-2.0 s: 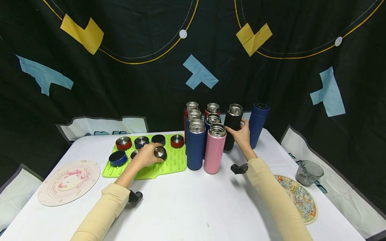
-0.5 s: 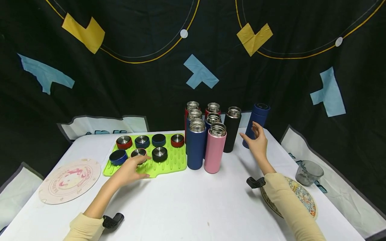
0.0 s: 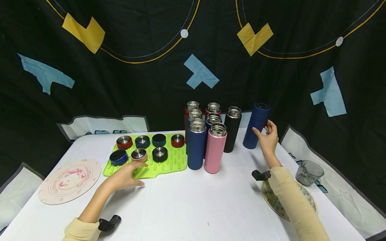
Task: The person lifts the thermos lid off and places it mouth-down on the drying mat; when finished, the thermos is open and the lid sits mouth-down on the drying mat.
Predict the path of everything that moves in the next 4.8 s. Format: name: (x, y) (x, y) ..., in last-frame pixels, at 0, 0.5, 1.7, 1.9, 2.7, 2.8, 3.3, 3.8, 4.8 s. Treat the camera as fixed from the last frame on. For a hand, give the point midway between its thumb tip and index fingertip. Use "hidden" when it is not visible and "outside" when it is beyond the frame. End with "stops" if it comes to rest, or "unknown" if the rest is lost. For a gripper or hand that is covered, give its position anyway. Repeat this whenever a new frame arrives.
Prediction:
navy blue thermos body: (256, 129) (256, 129) (257, 133) (256, 133) (246, 153) (244, 157) (227, 172) (210, 176) (205, 172)
navy blue thermos lid: (262, 108) (262, 109) (264, 112) (263, 112) (251, 126) (248, 129) (225, 147) (198, 156) (182, 162)
left hand: (142, 173) (143, 176) (143, 170) (144, 167) (162, 157) (165, 156) (177, 157) (190, 159) (186, 164)
right hand: (255, 124) (254, 120) (256, 123) (255, 124) (245, 141) (242, 144) (222, 161) (201, 167) (192, 168)

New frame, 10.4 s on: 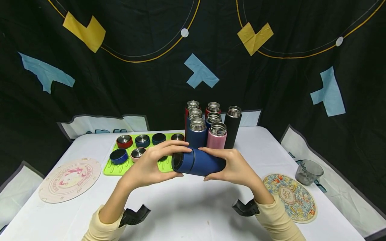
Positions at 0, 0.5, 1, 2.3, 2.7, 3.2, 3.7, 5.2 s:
navy blue thermos body: (209, 165) (208, 162) (208, 163) (212, 158) (208, 162) (209, 158) (212, 149) (244, 138)
navy blue thermos lid: (183, 161) (182, 158) (182, 159) (181, 153) (181, 159) (179, 153) (172, 146) (176, 147)
left hand: (181, 163) (182, 159) (182, 159) (180, 152) (181, 161) (180, 152) (170, 146) (176, 146)
right hand: (197, 164) (197, 163) (197, 164) (197, 160) (197, 163) (198, 159) (208, 152) (242, 131)

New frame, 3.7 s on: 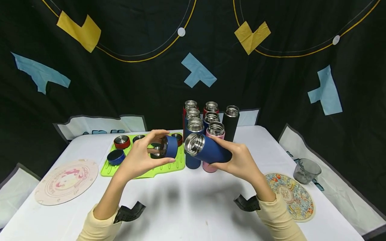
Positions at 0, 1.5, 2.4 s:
navy blue thermos body: (209, 149) (242, 138) (237, 140)
navy blue thermos lid: (169, 147) (174, 147) (176, 152)
left hand: (167, 146) (174, 147) (175, 152)
right hand: (205, 152) (239, 130) (235, 132)

